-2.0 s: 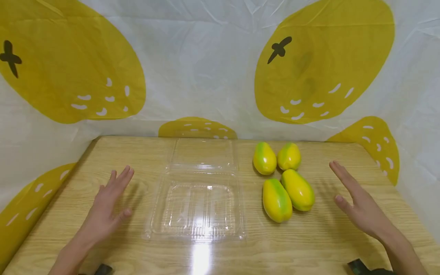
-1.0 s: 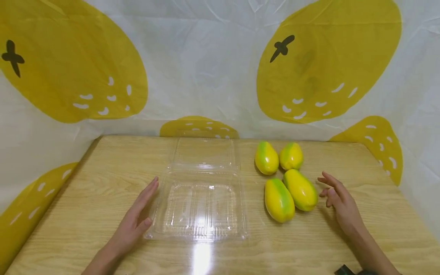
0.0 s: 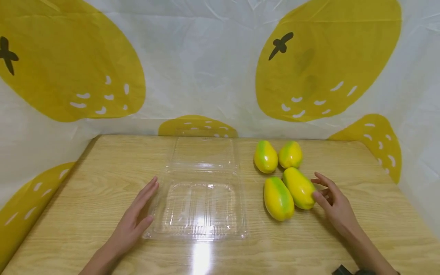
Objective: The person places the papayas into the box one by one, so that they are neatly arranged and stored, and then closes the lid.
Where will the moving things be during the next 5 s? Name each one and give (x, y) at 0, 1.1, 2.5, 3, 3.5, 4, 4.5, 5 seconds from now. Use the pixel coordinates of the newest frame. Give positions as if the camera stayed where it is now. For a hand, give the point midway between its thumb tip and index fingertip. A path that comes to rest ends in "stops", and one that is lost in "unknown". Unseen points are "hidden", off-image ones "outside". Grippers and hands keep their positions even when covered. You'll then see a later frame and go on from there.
yellow-green papaya: (299, 189) (299, 188) (303, 187) (308, 178) (299, 173) (276, 165) (248, 166) (227, 165)
right hand: (320, 184) (315, 183) (314, 182) (320, 175) (311, 171) (287, 162) (257, 163) (234, 161)

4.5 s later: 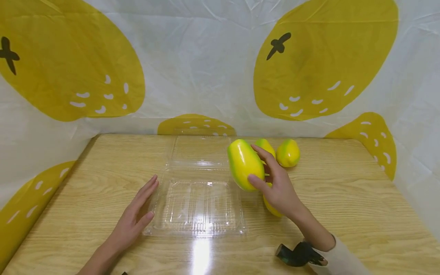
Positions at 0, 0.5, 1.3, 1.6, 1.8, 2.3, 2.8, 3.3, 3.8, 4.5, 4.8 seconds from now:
yellow-green papaya: (246, 165) (225, 164) (194, 168) (189, 170) (185, 172) (181, 175) (178, 181) stops
right hand: (255, 162) (232, 160) (200, 166) (193, 169) (190, 171) (185, 175) (183, 181) (182, 183) (184, 183) stops

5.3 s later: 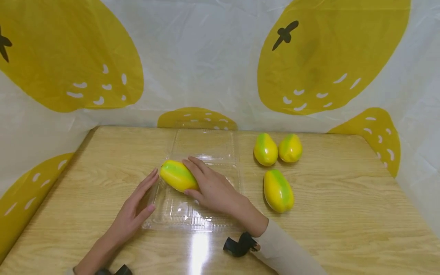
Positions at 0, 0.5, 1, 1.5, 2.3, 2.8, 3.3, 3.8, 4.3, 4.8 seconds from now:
right hand: (187, 176) (187, 176) (187, 176) (198, 170) (241, 168) (267, 173) (287, 176) (290, 182) (289, 184) (288, 185)

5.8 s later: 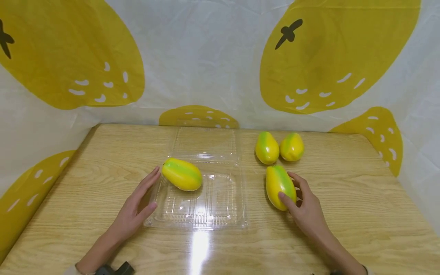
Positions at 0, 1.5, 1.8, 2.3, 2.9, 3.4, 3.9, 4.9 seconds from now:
yellow-green papaya: (280, 187) (280, 181) (275, 175) (259, 164) (239, 161) (227, 163) (221, 170) (218, 175)
right hand: (289, 183) (291, 181) (287, 176) (270, 166) (248, 162) (237, 164) (228, 173) (223, 178)

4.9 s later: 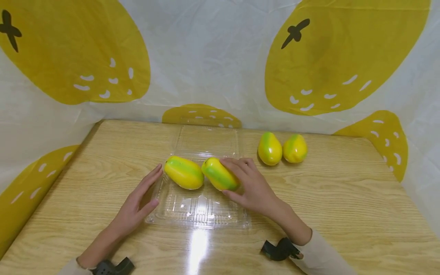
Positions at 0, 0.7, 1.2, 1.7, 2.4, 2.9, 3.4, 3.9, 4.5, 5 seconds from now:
right hand: (226, 177) (225, 177) (224, 177) (224, 177) (225, 177) (225, 178) (230, 172) (255, 154) (281, 140) (304, 132)

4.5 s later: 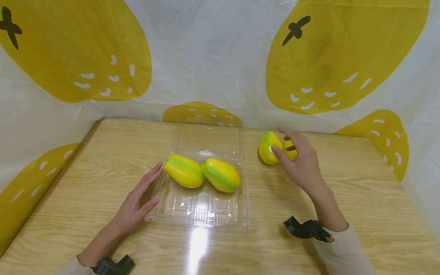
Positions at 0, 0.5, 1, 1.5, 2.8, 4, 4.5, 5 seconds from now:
yellow-green papaya: (291, 149) (291, 149) (291, 149) (291, 149) (293, 145) (283, 131) (262, 135) hidden
right hand: (282, 139) (305, 131) (315, 134) (314, 136) (306, 140) (298, 130) (276, 133) unknown

